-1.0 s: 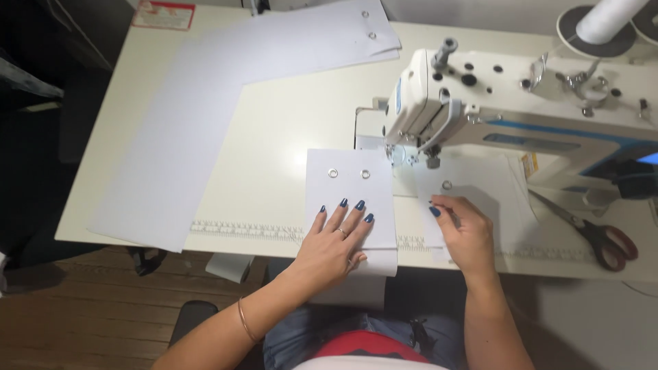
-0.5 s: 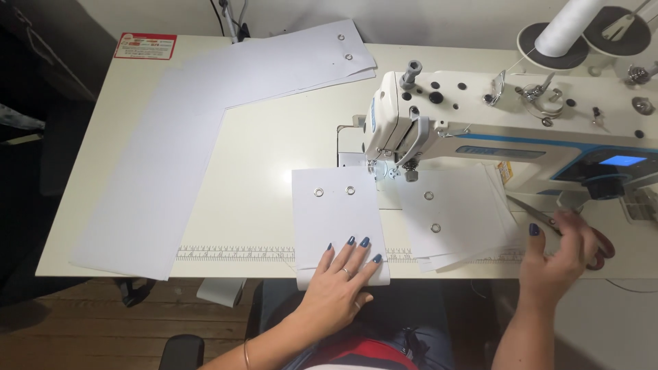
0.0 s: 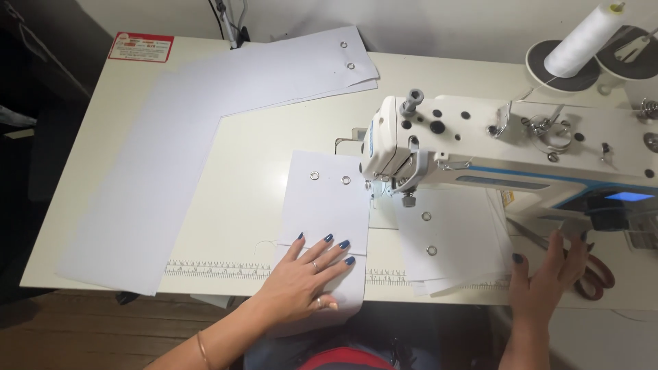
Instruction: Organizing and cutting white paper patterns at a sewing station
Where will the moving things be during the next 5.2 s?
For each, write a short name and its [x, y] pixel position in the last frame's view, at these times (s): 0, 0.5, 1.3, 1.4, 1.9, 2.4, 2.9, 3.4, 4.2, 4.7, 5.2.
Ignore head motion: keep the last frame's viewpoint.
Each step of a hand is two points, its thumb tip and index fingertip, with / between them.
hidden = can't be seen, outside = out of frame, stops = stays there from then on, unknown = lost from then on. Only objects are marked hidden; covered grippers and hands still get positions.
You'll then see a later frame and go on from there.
white strip with two eyelets and a cross seam: [325, 247] [325, 231] [327, 203] [328, 201] [326, 204] [324, 174] [299, 176] [313, 180] [309, 207] [305, 212] [306, 206]
scissors with red and black handles: [565, 259] [565, 259] [565, 259] [565, 259] [565, 259] [565, 259] [565, 259] [565, 255] [582, 297] [388, 244] [382, 219]
left hand: [340, 304]/[348, 264] [344, 285]/[351, 247] [341, 229]/[353, 196] [343, 226]/[354, 192] [340, 229]/[353, 195] [333, 200]/[352, 164] [306, 202]/[316, 162] [310, 155]/[276, 131] [264, 198]/[245, 207] [260, 200]/[245, 211] [261, 196]/[251, 210]
right hand: [522, 255]/[557, 236] [521, 254]/[557, 231] [521, 250]/[565, 232] [528, 252]/[568, 233] [530, 254]/[569, 235] [536, 258]/[580, 244] [536, 262]/[575, 244] [583, 272]/[580, 253] [577, 305]/[576, 294] [396, 257]/[382, 235] [382, 239]/[378, 209]

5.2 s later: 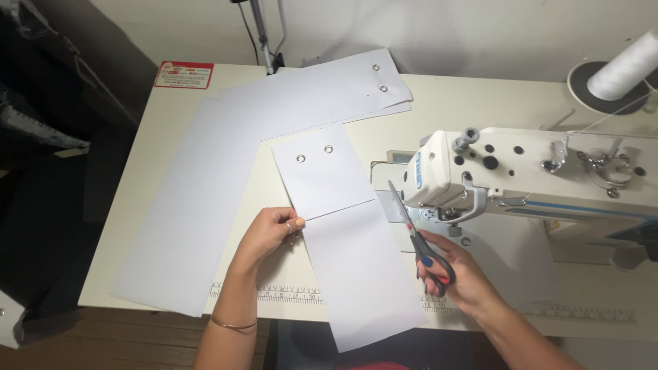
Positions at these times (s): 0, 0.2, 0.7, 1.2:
scissors with red and black handles: [421, 244] [388, 266] [330, 276] [326, 272]
left hand: [303, 221]/[294, 235] [287, 228]/[289, 238] [288, 231]/[282, 230] [287, 226]/[288, 229]
right hand: [422, 264]/[415, 233] [413, 286]/[388, 264] [342, 288]/[329, 279] [340, 285]/[325, 274]

